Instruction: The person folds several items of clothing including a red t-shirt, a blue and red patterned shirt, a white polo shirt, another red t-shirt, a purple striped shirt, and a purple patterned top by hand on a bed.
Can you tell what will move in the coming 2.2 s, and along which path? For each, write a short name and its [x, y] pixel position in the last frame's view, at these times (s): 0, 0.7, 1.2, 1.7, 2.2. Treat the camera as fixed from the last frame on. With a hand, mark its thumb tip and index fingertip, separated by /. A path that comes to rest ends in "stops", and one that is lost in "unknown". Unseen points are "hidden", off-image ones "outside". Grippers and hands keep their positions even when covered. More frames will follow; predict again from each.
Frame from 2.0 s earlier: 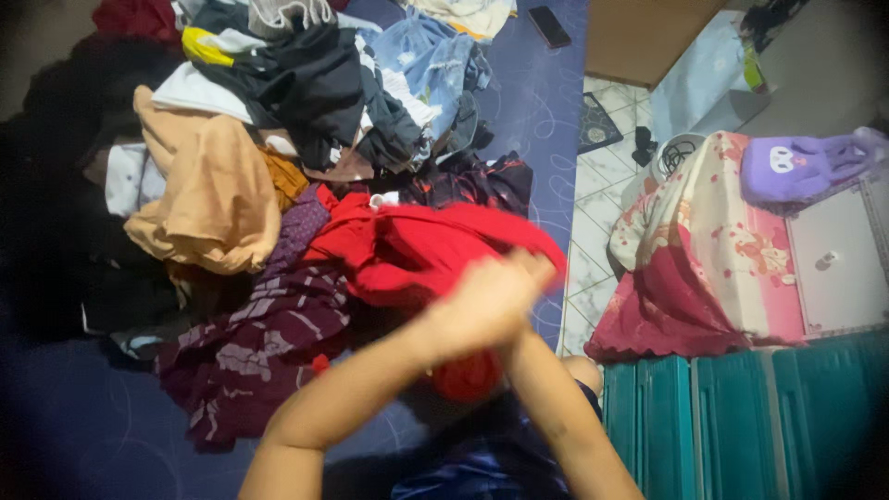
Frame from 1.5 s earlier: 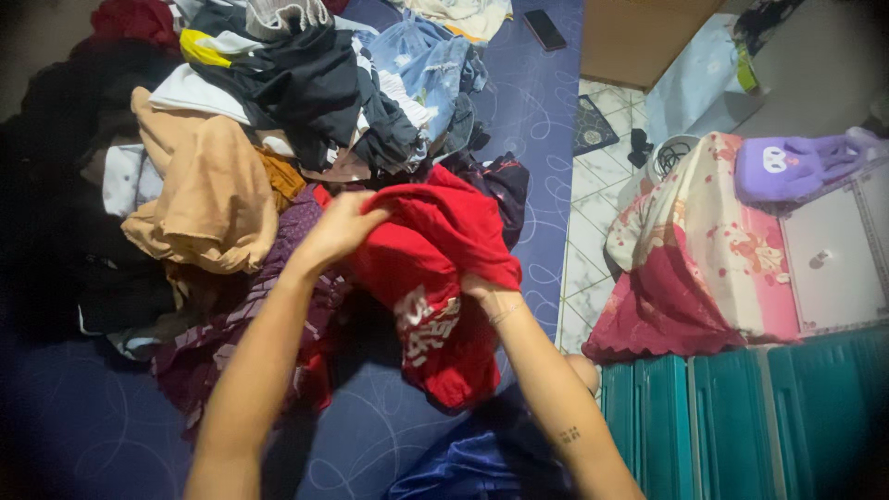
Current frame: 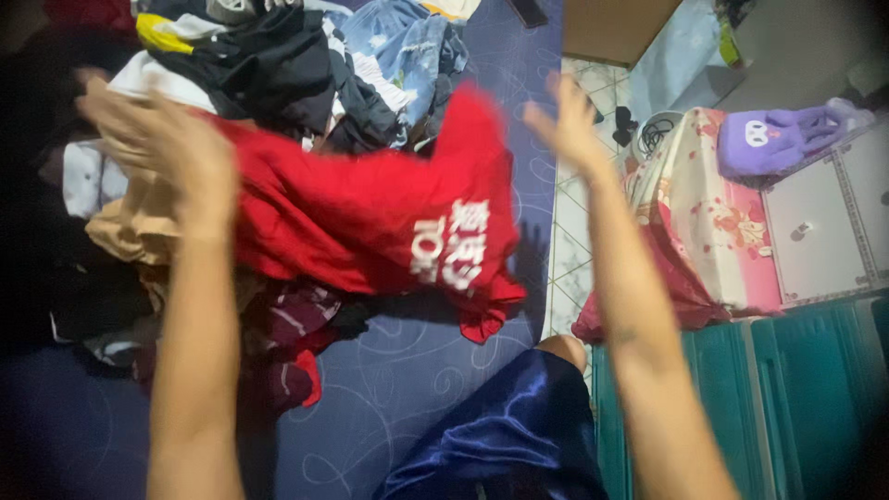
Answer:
red Tokyo t-shirt: [382, 215] [393, 249] [537, 193] [615, 70] [503, 179]
left hand: [166, 107]/[133, 83] [495, 215]/[495, 213] [454, 175]/[448, 165] [424, 31]/[413, 6] [370, 75]/[358, 102]
right hand: [528, 124]/[565, 78] [547, 219]/[545, 202] [696, 87]/[687, 69] [735, 117]/[740, 95] [675, 139]/[669, 173]

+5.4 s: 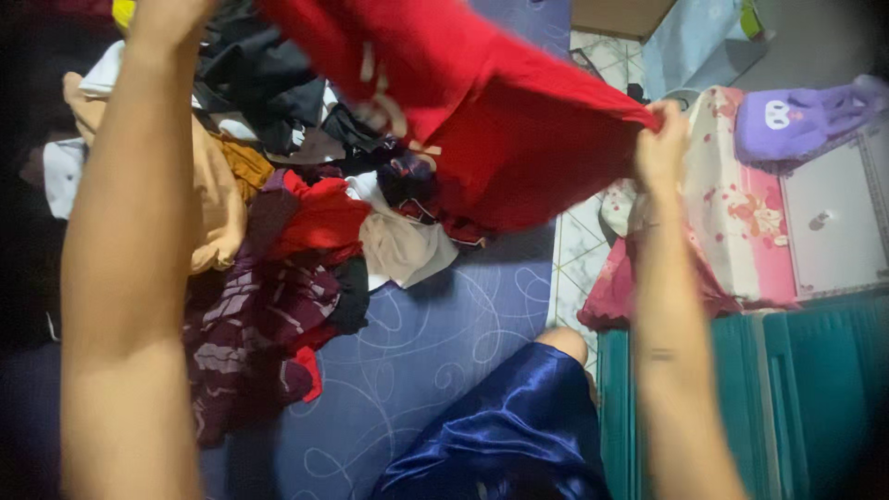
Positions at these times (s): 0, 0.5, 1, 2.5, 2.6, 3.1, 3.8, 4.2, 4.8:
red Tokyo t-shirt: [479, 111] [455, 149] [426, 225] [539, 70] [446, 180] [456, 278] [457, 257] [454, 245] [447, 242]
right hand: [651, 130]/[651, 113] [618, 228]/[600, 210] [484, 300]/[481, 245] [763, 157]/[752, 142] [669, 274]/[657, 265] [574, 260]/[567, 255] [524, 231]/[532, 218] [524, 207]/[543, 198] [537, 192]/[547, 159]

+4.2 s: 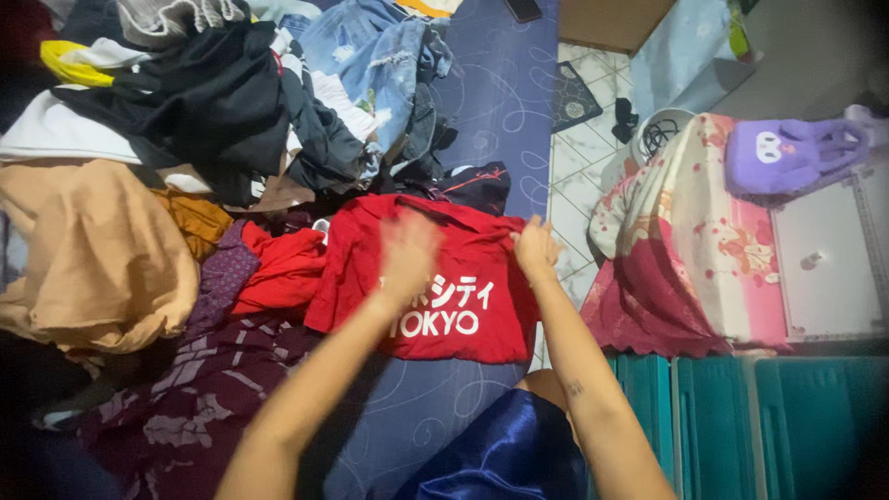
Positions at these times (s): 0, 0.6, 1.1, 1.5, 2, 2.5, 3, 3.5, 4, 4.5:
left hand: [427, 254]/[429, 236] [445, 353]/[452, 320] [482, 234]/[476, 226] [485, 240]/[466, 229] [487, 244]/[473, 245] [470, 206]/[452, 184] [334, 282]/[326, 273] [394, 250]/[399, 235] [353, 339]/[351, 305] [400, 261]/[393, 224]
right hand: [512, 233]/[533, 223] [526, 217]/[538, 180] [540, 275]/[547, 271] [554, 278]/[555, 270] [570, 277]/[575, 269] [483, 262]/[492, 239] [446, 274]/[449, 253] [414, 269]/[420, 232] [435, 237]/[432, 226] [407, 282]/[418, 241]

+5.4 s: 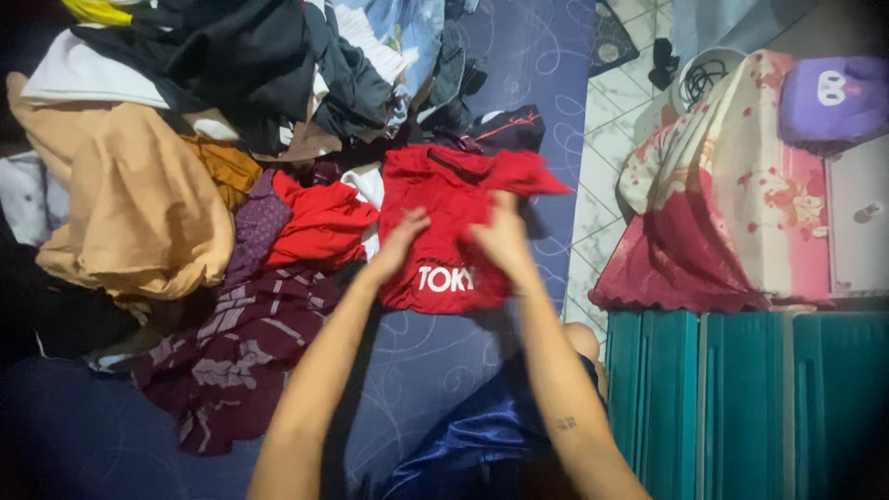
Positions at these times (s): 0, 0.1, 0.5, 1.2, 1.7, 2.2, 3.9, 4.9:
red Tokyo t-shirt: [451, 229] [437, 224] [427, 230] [528, 240] [516, 225] [533, 329] stops
navy and red number 23 jersey: [493, 133] [493, 133] [493, 133] [476, 143] [438, 151] [418, 215] [460, 132] [490, 61]
left hand: [421, 230]/[429, 214] [381, 215]/[404, 209] [412, 251]/[373, 224] [492, 213]/[496, 167] [389, 118]/[396, 123] [381, 152]/[375, 151] outside unknown
right hand: [472, 230]/[489, 200] [414, 247]/[430, 203] [455, 233]/[474, 222] [494, 249]/[524, 210] [480, 221]/[505, 188] [488, 92]/[480, 98] [661, 88]/[631, 67] outside

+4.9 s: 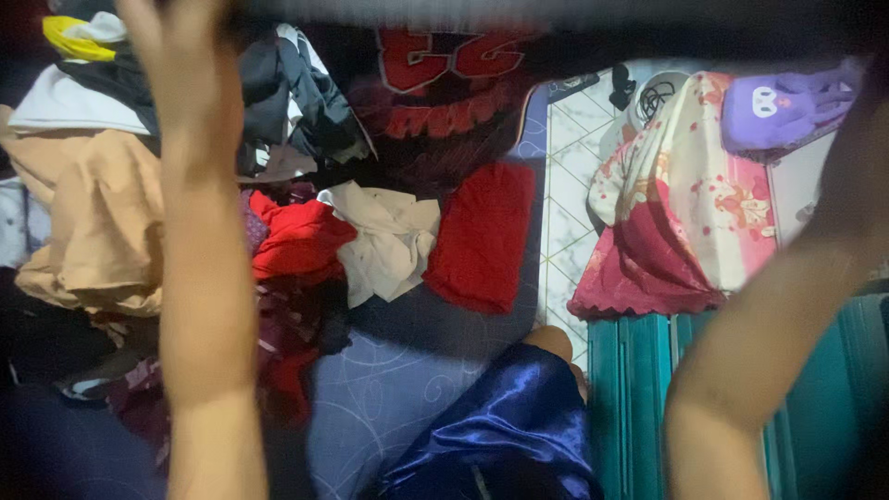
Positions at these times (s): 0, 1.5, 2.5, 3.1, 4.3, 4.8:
red Tokyo t-shirt: [482, 239] [482, 239] [482, 239] [482, 239] [507, 210] [509, 216]
navy and red number 23 jersey: [451, 76] [483, 202] [510, 262] [547, 209] [431, 213] [435, 227]
white polo shirt: [385, 239] [385, 239] [385, 239] [392, 228] [376, 367] [376, 367]
right hand: [789, 130]/[790, 118] [639, 205]/[625, 185] [560, 224]/[532, 216] [583, 185]/[580, 176] [507, 236]/[519, 211] [521, 231]/[523, 194]

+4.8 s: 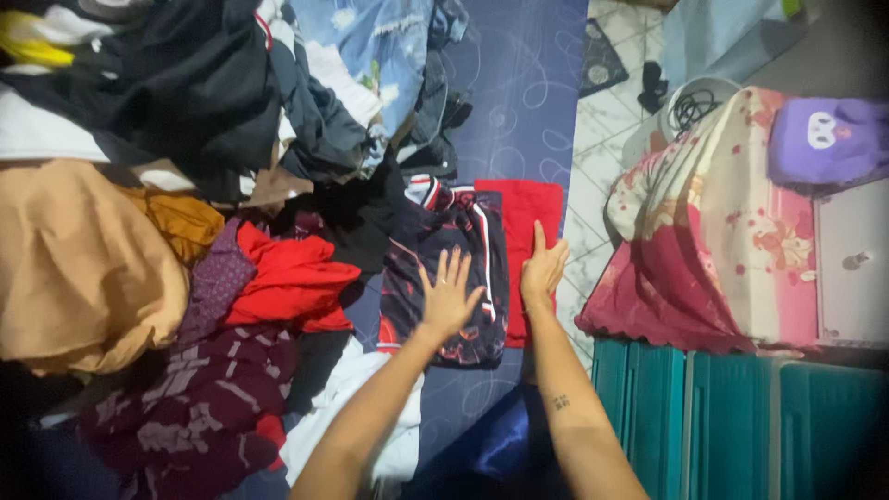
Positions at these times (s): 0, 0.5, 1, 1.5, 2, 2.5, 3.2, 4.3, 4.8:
red Tokyo t-shirt: [524, 257] [521, 260] [545, 265] stops
navy and red number 23 jersey: [442, 275] [417, 296] [388, 292] [388, 292] [388, 292] [388, 292] [427, 310] [410, 282] [410, 282]
white polo shirt: [364, 417] [364, 417] [364, 417] [364, 417] [364, 417] [364, 417] [364, 417] [365, 423] outside
pile of mixed clothes: [187, 201] [187, 201] [187, 201] [189, 190] [138, 166] [145, 174] stops
left hand: [481, 292]/[466, 256] [410, 294]/[412, 254] [327, 267]/[304, 222] [299, 284]/[273, 251] [234, 249]/[207, 208] [272, 257]/[229, 215] [388, 260]/[370, 236] [296, 338]/[296, 326] outside/[42, 480]
right hand: [535, 262]/[540, 223] [517, 247]/[535, 214] [346, 229]/[356, 158] [345, 213]/[342, 164] [274, 193]/[272, 141] [342, 240]/[335, 181] [418, 253]/[419, 218] [387, 361]/[391, 358] [477, 437]/[471, 432]

